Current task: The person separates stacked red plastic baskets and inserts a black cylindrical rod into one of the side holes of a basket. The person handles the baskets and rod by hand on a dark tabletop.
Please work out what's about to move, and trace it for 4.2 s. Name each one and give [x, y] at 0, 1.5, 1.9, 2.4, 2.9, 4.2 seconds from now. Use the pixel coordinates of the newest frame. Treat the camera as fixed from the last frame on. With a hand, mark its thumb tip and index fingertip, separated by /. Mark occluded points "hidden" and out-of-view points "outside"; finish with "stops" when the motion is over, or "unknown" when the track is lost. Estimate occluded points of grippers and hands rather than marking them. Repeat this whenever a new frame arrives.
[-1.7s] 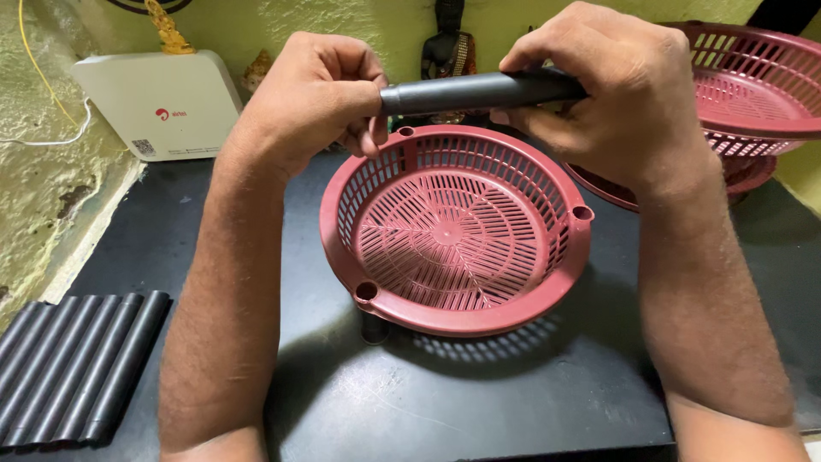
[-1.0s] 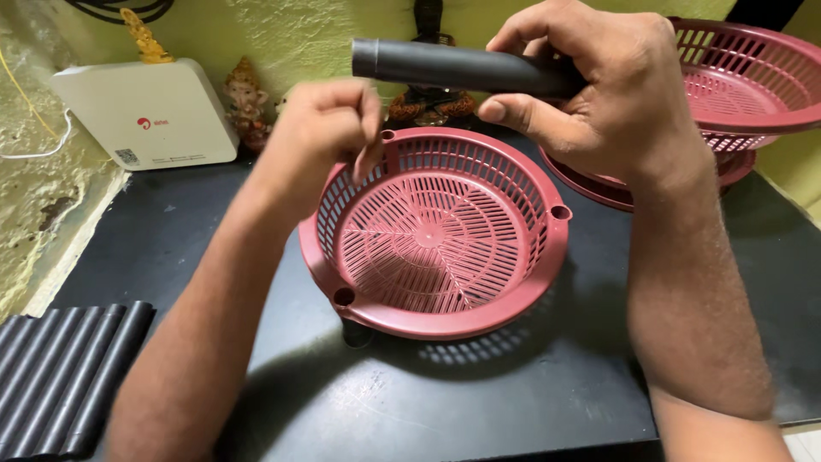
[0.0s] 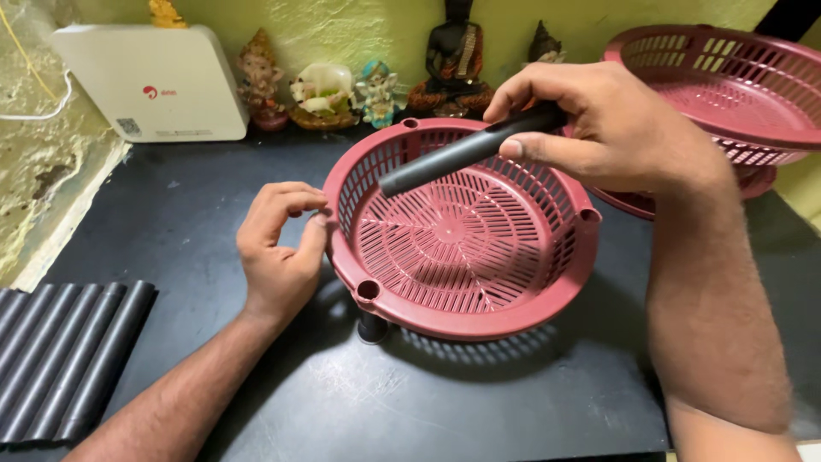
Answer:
black cylindrical rod: [471, 150] [488, 158] [487, 151] [483, 143] [474, 167] [457, 158]
left hand: [320, 214]/[321, 206] [327, 218]/[335, 222] [345, 231]/[344, 225] [346, 234]/[347, 227] [347, 234]/[347, 229] [379, 299]/[372, 250]
right hand: [511, 153]/[495, 118] [503, 150]/[500, 78] [489, 143]/[486, 91] [483, 111]/[465, 67] [470, 131]/[445, 74] [466, 120]/[444, 100]

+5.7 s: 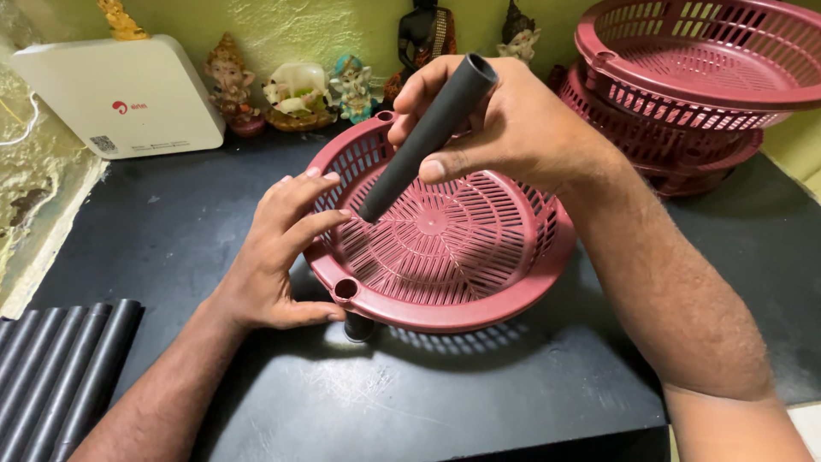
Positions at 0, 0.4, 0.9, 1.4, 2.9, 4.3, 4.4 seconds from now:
black cylindrical rod: [425, 140] [404, 150] [365, 197] [379, 170] [382, 181] [373, 197] [374, 197]
left hand: [347, 316]/[346, 213] [352, 313]/[339, 227] [361, 315]/[344, 241] [357, 313]/[348, 266] [365, 311]/[358, 291] [366, 302]/[350, 282] [366, 302]/[350, 282]
right hand: [424, 180]/[405, 112] [410, 152]/[392, 116] [367, 216]/[336, 176] [375, 193]/[360, 149] [376, 210]/[358, 160] [369, 225]/[348, 175] [369, 223]/[348, 175]

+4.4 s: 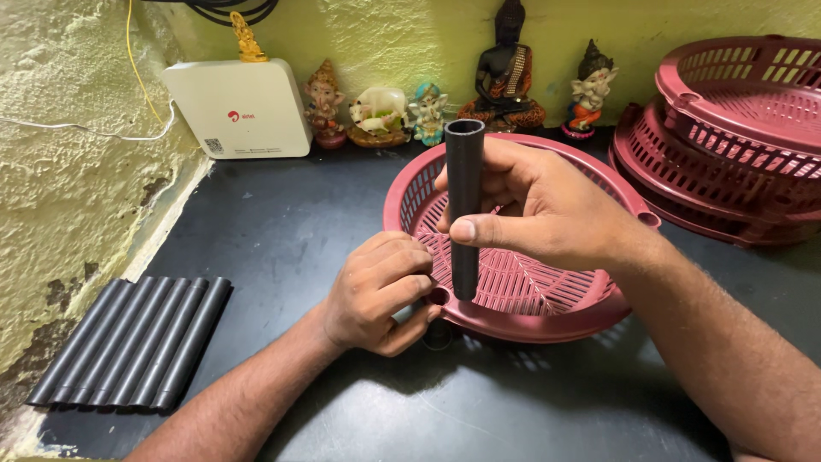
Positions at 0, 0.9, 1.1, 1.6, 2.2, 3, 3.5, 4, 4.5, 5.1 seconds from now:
black cylindrical rod: [464, 212] [469, 211] [466, 216] [461, 226] [455, 225] [451, 227] [447, 228] stops
left hand: [437, 307]/[428, 286] [440, 323]/[440, 270] [441, 321]/[442, 269] [439, 321]/[441, 269] [445, 319]/[444, 290] [447, 317]/[455, 272] [451, 325]/[457, 270] [450, 323]/[456, 270] [449, 323]/[454, 273] [451, 321]/[454, 279]
right hand: [459, 234]/[441, 189] [470, 240]/[449, 195] [469, 246]/[445, 200] [461, 254]/[439, 209] [459, 263]/[428, 215] [454, 273]/[426, 224] [448, 270]/[424, 223] [441, 272]/[410, 211] [441, 275]/[417, 210] [449, 267]/[404, 188]

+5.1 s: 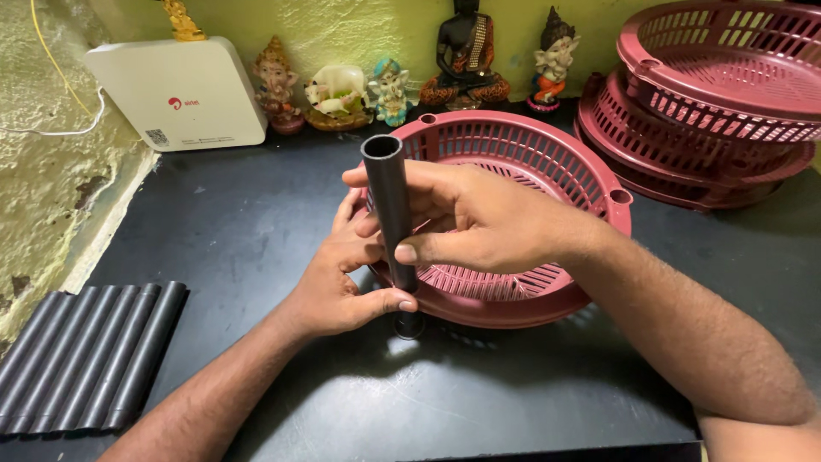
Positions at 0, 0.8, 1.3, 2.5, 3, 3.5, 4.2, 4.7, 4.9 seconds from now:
right hand: [403, 257]/[350, 178] [399, 257]/[349, 185] [402, 257]/[358, 209] [404, 258]/[359, 209] [396, 267]/[363, 221] [395, 268]/[361, 218] [396, 274]/[367, 222] stops

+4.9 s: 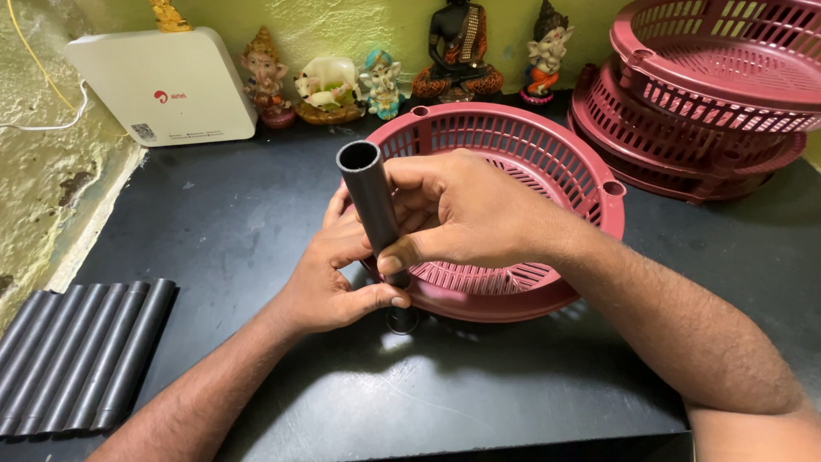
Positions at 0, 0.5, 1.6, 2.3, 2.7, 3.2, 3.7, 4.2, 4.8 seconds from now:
right hand: [385, 270]/[354, 217] [385, 269]/[359, 220] [384, 271]/[359, 220] [399, 248]/[371, 83] [389, 232]/[341, 145] [381, 227]/[342, 147] [396, 238]/[340, 121] [403, 235]/[347, 162] [387, 239]/[346, 137]

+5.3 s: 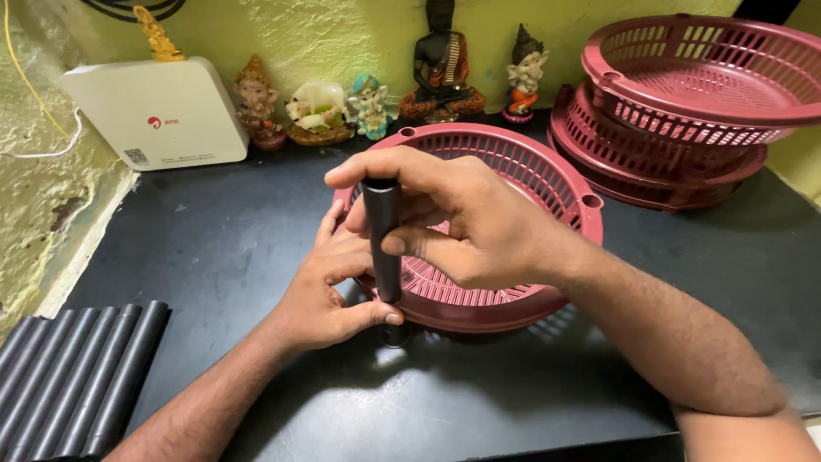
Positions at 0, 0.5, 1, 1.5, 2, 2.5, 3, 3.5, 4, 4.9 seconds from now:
left hand: [401, 320]/[393, 285] [400, 319]/[398, 274] [400, 319]/[397, 276] [393, 315]/[396, 284] [393, 313]/[390, 291] [394, 315]/[397, 277] [395, 315]/[399, 286] [396, 315]/[395, 282] [400, 327]/[397, 268] [402, 328]/[397, 283]
right hand: [390, 245]/[339, 176] [387, 239]/[350, 169] [385, 261]/[334, 142] [393, 246]/[338, 176] [383, 246]/[340, 164] [381, 254]/[339, 135] [395, 254]/[339, 183] [381, 247]/[349, 169] [386, 272]/[337, 134] [386, 254]/[345, 178]

